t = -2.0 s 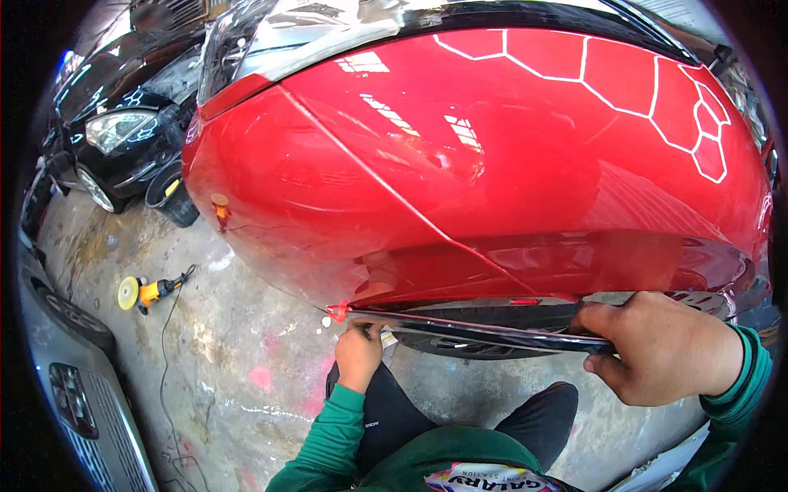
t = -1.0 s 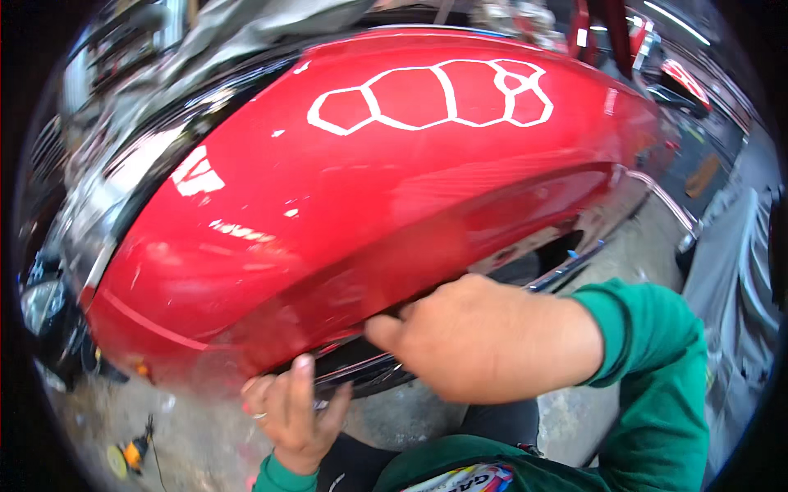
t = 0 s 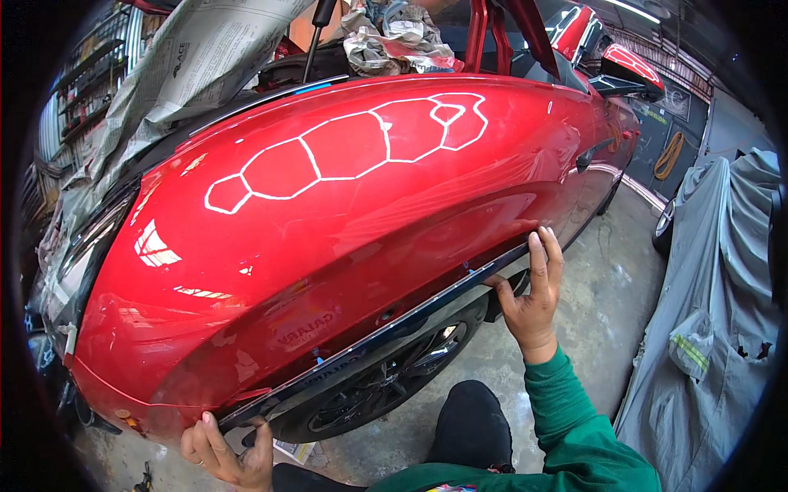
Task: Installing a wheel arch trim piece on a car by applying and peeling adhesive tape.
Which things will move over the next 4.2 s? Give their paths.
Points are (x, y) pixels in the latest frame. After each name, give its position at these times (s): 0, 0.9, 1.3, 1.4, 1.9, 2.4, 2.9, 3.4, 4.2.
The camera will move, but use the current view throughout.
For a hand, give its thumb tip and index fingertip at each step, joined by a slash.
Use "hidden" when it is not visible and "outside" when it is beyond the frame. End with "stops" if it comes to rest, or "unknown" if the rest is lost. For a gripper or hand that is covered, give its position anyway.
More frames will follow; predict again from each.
glossy black wheel arch trim: (384, 335) (452, 373) (416, 353) (408, 358) (341, 376) (333, 366) (334, 371) (333, 385) (337, 398)
red adhesive tape backing strip: hidden hidden hidden hidden hidden (210, 449) (236, 447) (270, 442) (289, 437)
right hand: (504, 277)/(536, 233) (509, 280)/(547, 242) (509, 273)/(542, 235) (511, 272)/(541, 233) (438, 358)/(459, 316) (309, 411)/(299, 375) (334, 400)/(321, 361) (348, 392)/(345, 384) (371, 393)/(358, 381)

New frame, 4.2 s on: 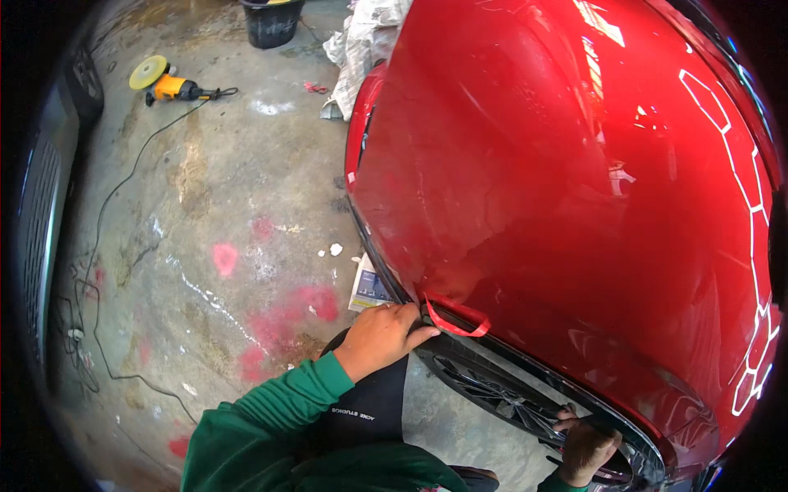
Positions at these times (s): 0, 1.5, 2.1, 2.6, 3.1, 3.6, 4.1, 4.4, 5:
glossy black wheel arch trim: (591, 407) (652, 445) (654, 440) (654, 433) (651, 426) (648, 418) (662, 430) stops
red adhesive tape backing strip: (456, 327) (448, 302) (483, 330) hidden hidden hidden outside (611, 428) (695, 453)
left hand: (436, 335)/(412, 322) (445, 318)/(426, 302) (473, 336)/(467, 335) unknown
right hand: (610, 443)/(602, 412) (595, 431)/(601, 406) (605, 426)/(608, 400) (609, 417)/(618, 391) (609, 411)/(609, 390) (615, 404)/(603, 379) (634, 415)/(619, 408) (625, 414)/(607, 404) (609, 437)/(612, 405)

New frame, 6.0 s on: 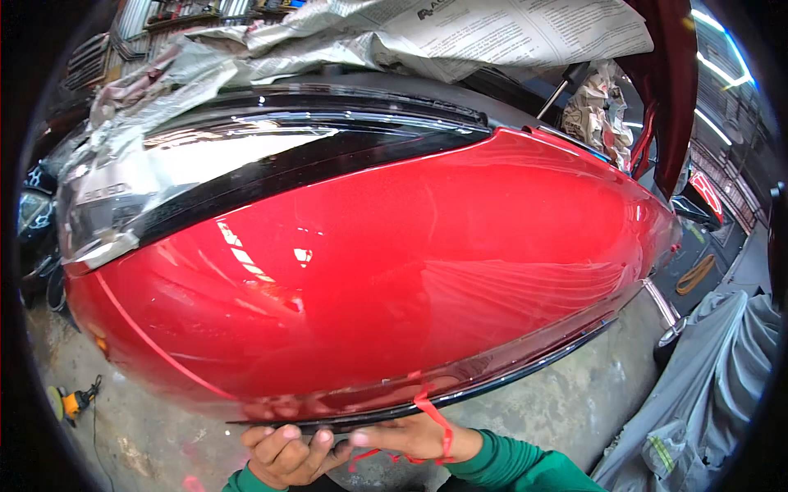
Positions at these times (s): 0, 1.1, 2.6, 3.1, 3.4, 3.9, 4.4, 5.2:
glossy black wheel arch trim: (437, 401) (418, 397) (432, 382) (426, 388) (412, 408) (397, 407) (386, 403) (371, 401)
red adhesive tape backing strip: (443, 440) (412, 427) (400, 433) (393, 425) (385, 435) (376, 425) (357, 422) (360, 414)
left hand: (335, 444)/(324, 432) (330, 430)/(342, 432) (264, 439)/(265, 440) (274, 428)/(271, 435) (276, 429)/(271, 435) (280, 429)/(271, 437) (274, 440)/(276, 445) (290, 424)/(292, 418)
right hand: (361, 439)/(338, 406) (492, 390)/(464, 364) (514, 362)/(482, 352) (330, 447)/(326, 429) (316, 433)/(314, 423) (299, 433)/(294, 421) (299, 428)/(297, 409) (328, 422)/(331, 391)

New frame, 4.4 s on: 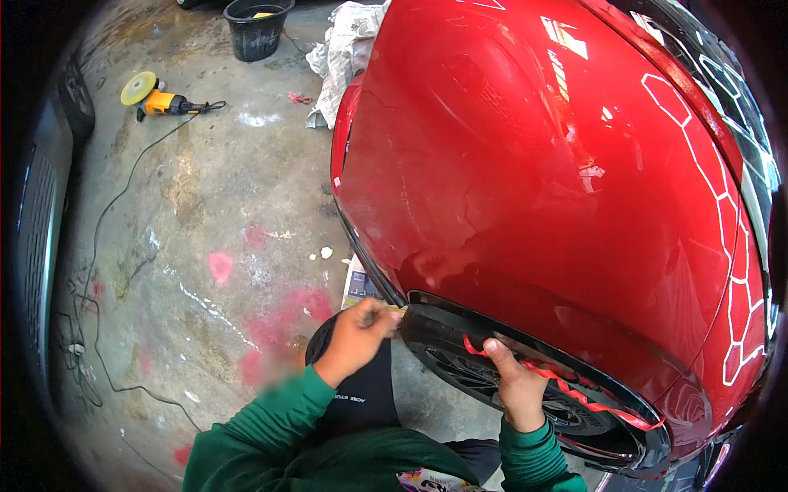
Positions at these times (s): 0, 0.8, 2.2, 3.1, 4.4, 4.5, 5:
glossy black wheel arch trim: (622, 392) (582, 377) (642, 415) (625, 406) (649, 401) (647, 401) (656, 404)
red adhesive tape backing strip: (566, 387) (543, 377) (576, 400) (623, 410) (633, 405) (626, 410) hidden
left hand: (399, 318)/(392, 322) (419, 314)/(426, 310) (460, 315)/(449, 321) (491, 315)/(476, 327) (629, 365)/(599, 379) (632, 366)/(605, 378) (643, 371)/(612, 385)
right hand: (488, 345)/(503, 325) (504, 358)/(527, 332) (498, 341)/(508, 325) (612, 390)/(629, 360) (641, 391)/(636, 373) (637, 402)/(619, 388) unknown

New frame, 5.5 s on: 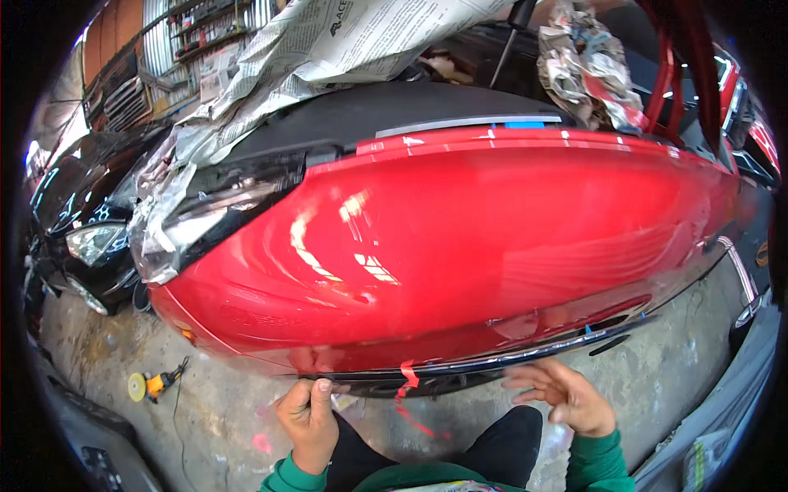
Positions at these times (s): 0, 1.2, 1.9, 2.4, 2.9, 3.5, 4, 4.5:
glossy black wheel arch trim: (468, 364) (483, 373) (495, 369) (494, 370) (468, 375) (438, 378) (445, 364) (442, 367)
red adhesive tape backing strip: (403, 396) (389, 400) (435, 397) (651, 360) (541, 383) (545, 361) (559, 353) (453, 414)
left hand: (321, 379)/(333, 391) (380, 390)/(386, 400) (394, 384)/(394, 393) (392, 386)/(393, 396) (405, 382)/(382, 387) (418, 383)/(386, 387) (333, 411)/(345, 410) (310, 474)/(316, 473)
right hand: (544, 427)/(518, 369) (584, 355)/(558, 360) (450, 402)/(446, 416) (672, 342)/(668, 354) (535, 430)/(527, 410) (463, 371)/(463, 363) (472, 359)/(469, 360) (485, 360)/(473, 361)

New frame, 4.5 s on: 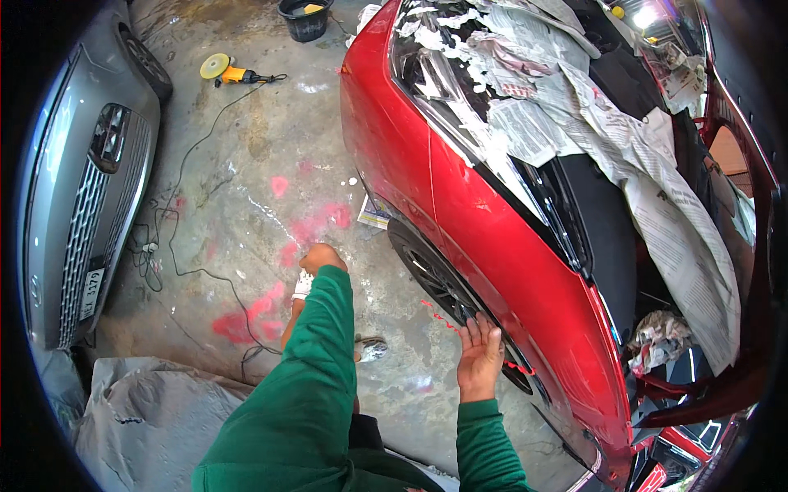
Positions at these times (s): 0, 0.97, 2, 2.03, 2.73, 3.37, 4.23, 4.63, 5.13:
glossy black wheel arch trim: (478, 304) (476, 301) (490, 331) (490, 332) (498, 345) (517, 367) (510, 362) (508, 361) (514, 368)
red adhesive tape backing strip: (453, 327) (449, 318) (506, 356) (504, 357) (484, 335) (487, 366) (512, 376) (512, 387) (542, 424)
left hand: (312, 254)/(314, 255) (355, 212)/(355, 217) (461, 291)/(473, 290) (457, 291)/(469, 291) (492, 292)/(503, 283) (503, 356)/(502, 352) (504, 366)/(505, 358) (501, 360)/(505, 356) (509, 369)/(512, 357)
right hand: (499, 329)/(487, 317) (513, 340)/(499, 327) (517, 389)/(509, 378) (514, 388)/(509, 377) (500, 366)/(494, 360) (532, 397)/(524, 391) (511, 385)/(511, 382) (516, 389)/(511, 386) (543, 427)/(539, 425)

